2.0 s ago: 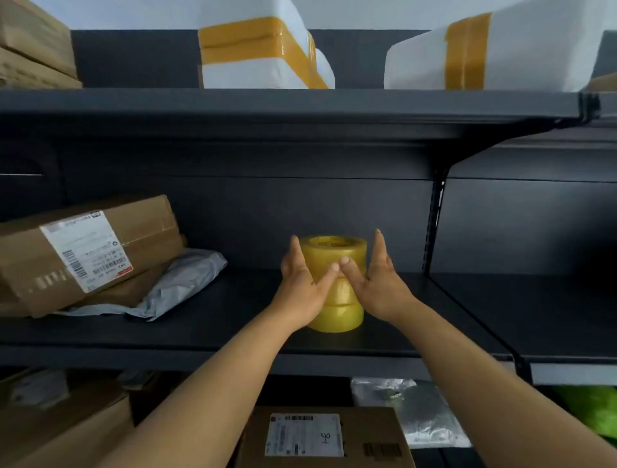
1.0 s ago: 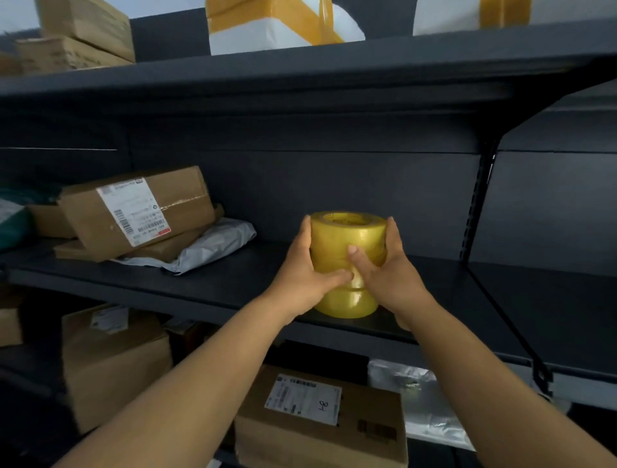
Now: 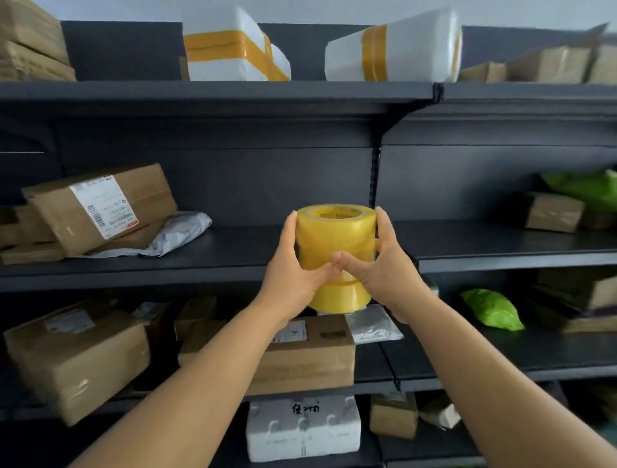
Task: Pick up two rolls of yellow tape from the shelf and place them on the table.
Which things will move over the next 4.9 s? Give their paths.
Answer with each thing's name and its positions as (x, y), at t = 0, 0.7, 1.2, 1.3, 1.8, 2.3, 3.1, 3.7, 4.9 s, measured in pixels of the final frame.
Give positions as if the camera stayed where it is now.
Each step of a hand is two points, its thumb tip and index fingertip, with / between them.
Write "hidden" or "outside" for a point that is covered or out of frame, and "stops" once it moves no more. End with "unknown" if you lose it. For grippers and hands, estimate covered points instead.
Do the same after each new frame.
yellow tape roll: (336, 228) outside hidden hidden hidden hidden hidden hidden outside
stack of yellow tape rolls: (338, 284) outside hidden hidden hidden hidden hidden hidden outside
left hand: (345, 260)/(294, 205) outside/(555, 310) unknown
right hand: (331, 251)/(379, 202) outside unknown

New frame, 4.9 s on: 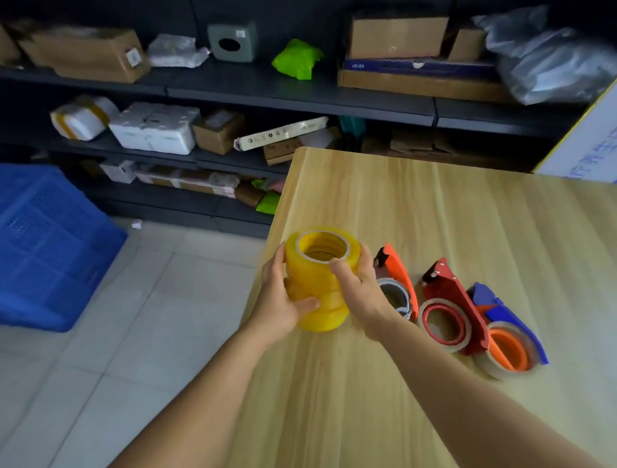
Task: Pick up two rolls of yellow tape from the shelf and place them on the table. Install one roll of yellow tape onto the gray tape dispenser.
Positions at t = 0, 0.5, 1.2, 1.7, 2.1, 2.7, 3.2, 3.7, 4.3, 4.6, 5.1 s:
yellow tape roll: (323, 254) (311, 239) stops
stack of yellow tape rolls: (322, 302) (308, 274) (312, 271) stops
gray and orange tape dispenser: (394, 286) (394, 286) (394, 286) (397, 294) (379, 336) (384, 353) (383, 348) (383, 340) (380, 332) (390, 330) (382, 329)
empty whitish tape core: (391, 299) (391, 299) (391, 299) (392, 310) (367, 351) (370, 358) (373, 360) (377, 348) (378, 347) (381, 339) (308, 331)
left hand: (322, 300)/(286, 242) (310, 285)/(279, 232) (319, 302)/(283, 258) (383, 338)/(389, 320) (353, 342)/(348, 334) (360, 335)/(352, 334) (381, 372)/(367, 335) (372, 345)/(362, 315) (355, 334)/(353, 333) (355, 319)/(358, 318) (285, 320)/(286, 303)
right hand: (331, 256)/(356, 238) (314, 258)/(323, 230) (333, 274)/(358, 248) (408, 338)/(391, 307) (410, 343)/(396, 330) (364, 378)/(370, 316) (368, 385)/(366, 319) (366, 376)/(371, 316) (373, 375)/(368, 305) (372, 371)/(371, 297) (305, 353)/(309, 288)

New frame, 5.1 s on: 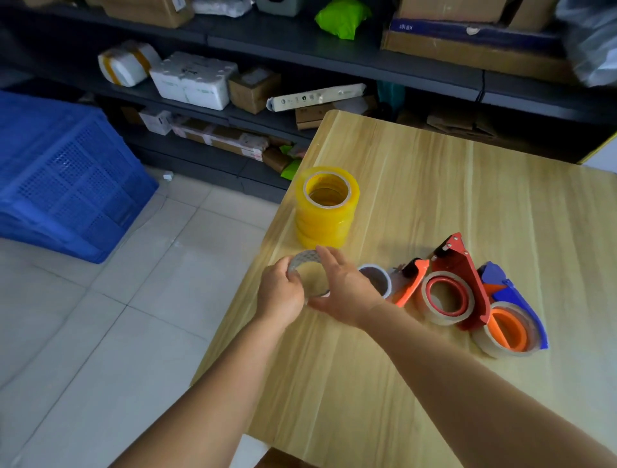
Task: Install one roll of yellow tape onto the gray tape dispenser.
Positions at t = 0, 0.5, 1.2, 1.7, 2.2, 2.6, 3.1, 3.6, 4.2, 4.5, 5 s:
yellow tape roll: (328, 194) (328, 194) (327, 192) (335, 191) (385, 216) (412, 220) (433, 230) (419, 236) (422, 238) (425, 248) (428, 252)
empty whitish tape core: (309, 275) (287, 271) (294, 269) stops
left hand: (290, 266)/(294, 252) (280, 259)/(269, 241) (316, 192)/(295, 184) (317, 200)/(298, 180) (357, 213)/(368, 179) (384, 235)/(390, 214) (419, 221)/(435, 229) (419, 220)/(428, 231) (435, 249)/(412, 220) (433, 264)/(423, 196) (443, 262)/(421, 200)
right hand: (304, 297)/(317, 240) (279, 276)/(299, 229) (322, 204)/(357, 172) (347, 190)/(367, 155) (388, 232)/(406, 208) (405, 247)/(417, 203) (459, 206)/(438, 221) (440, 212)/(426, 208) (444, 218)/(436, 206) (457, 223)/(435, 217) (467, 221)/(442, 223)

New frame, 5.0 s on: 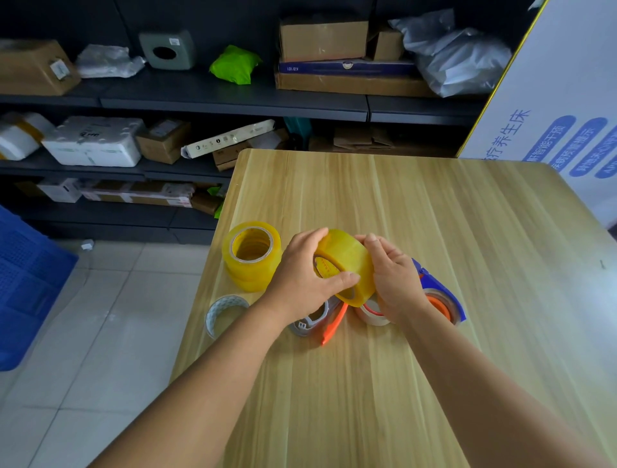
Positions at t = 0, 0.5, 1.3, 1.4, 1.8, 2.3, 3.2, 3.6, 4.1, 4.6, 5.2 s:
yellow tape roll: (343, 266) (343, 262) (336, 250) (339, 252) (343, 254) (343, 256) (351, 234) (340, 244) (345, 234) (342, 241) (334, 245)
left hand: (355, 274)/(326, 222) (351, 262)/(336, 224) (354, 267)/(333, 229) (354, 269)/(336, 228) (352, 274)/(349, 237) (352, 294)/(344, 272) (336, 250)/(334, 221) (330, 235)/(318, 214) (328, 233)/(325, 235) (333, 233)/(326, 222) (322, 219)/(319, 228)
right hand: (366, 232)/(346, 239) (365, 228)/(346, 234) (346, 249)/(345, 227) (353, 246)/(348, 234) (362, 234)/(361, 215) (344, 250)/(343, 239) (349, 256)/(358, 217) (343, 278)/(348, 232) (335, 267)/(339, 234) (336, 261)/(337, 231) (332, 250)/(331, 232)

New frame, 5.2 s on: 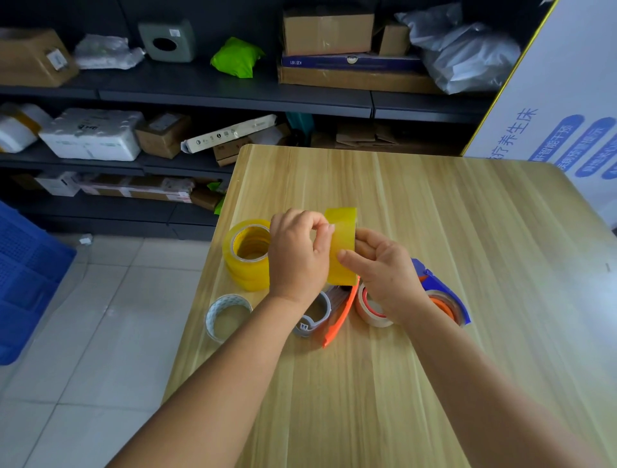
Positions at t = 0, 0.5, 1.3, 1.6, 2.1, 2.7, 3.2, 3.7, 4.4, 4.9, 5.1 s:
yellow tape roll: (338, 246) (338, 290) (298, 306) (295, 308) (310, 310) (322, 317) (322, 325) (328, 320) (348, 328) (361, 333) (362, 332)
gray and orange tape dispenser: (327, 312) (327, 312) (327, 312) (316, 311) (326, 308) (334, 307) (334, 302) (331, 296) (333, 324) (350, 339) (352, 334)
left hand: (326, 219)/(323, 228) (326, 237)/(325, 234) (286, 274)/(277, 248) (281, 279)/(273, 254) (300, 279)/(295, 258) (312, 286)/(305, 263) (309, 301)/(294, 281) (298, 301)/(295, 286) (327, 305)/(332, 284) (360, 290)/(351, 298) (343, 291)/(339, 295)
right hand: (337, 252)/(335, 233) (353, 238)/(340, 259) (347, 286)/(340, 269) (314, 343)/(325, 292) (322, 340)/(340, 280) (352, 329)/(341, 275) (314, 341)/(326, 281) (299, 341)/(312, 322) (341, 320)/(351, 321) (353, 324)/(357, 315) (357, 325)/(359, 315)

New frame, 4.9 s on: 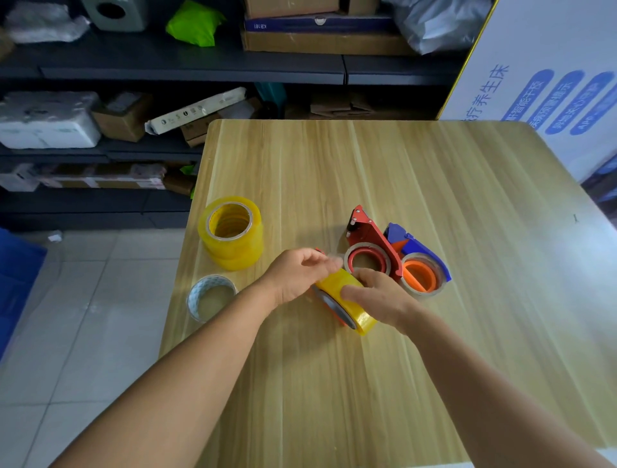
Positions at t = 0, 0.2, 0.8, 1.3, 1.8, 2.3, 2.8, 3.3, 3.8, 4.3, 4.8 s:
yellow tape roll: (345, 300) (346, 299) (350, 285) (348, 273) (345, 271) (344, 265) (346, 265) (364, 212) (363, 199) (368, 211) (344, 219)
gray and orange tape dispenser: (331, 302) (330, 299) (329, 287) (324, 270) (320, 265) (322, 254) (330, 247) (340, 198) (347, 174) (348, 197) (326, 200)
left hand: (341, 257)/(333, 267) (325, 261)/(321, 265) (326, 248)/(317, 252) (326, 223)/(310, 232) (329, 210)/(303, 219) (310, 208)/(304, 213) (325, 182)/(317, 192) (343, 68)/(334, 94) outside/(405, 31) outside/(358, 13) outside/(393, 13)
right hand: (337, 292)/(341, 283) (340, 292)/(343, 283) (338, 295)/(347, 264) (327, 283)/(351, 256) (324, 282)/(349, 248) (325, 274)/(348, 242) (321, 266)/(351, 240) (346, 221)/(372, 208) (329, 194)/(363, 182) (347, 220)/(369, 205) (320, 224)/(345, 208)

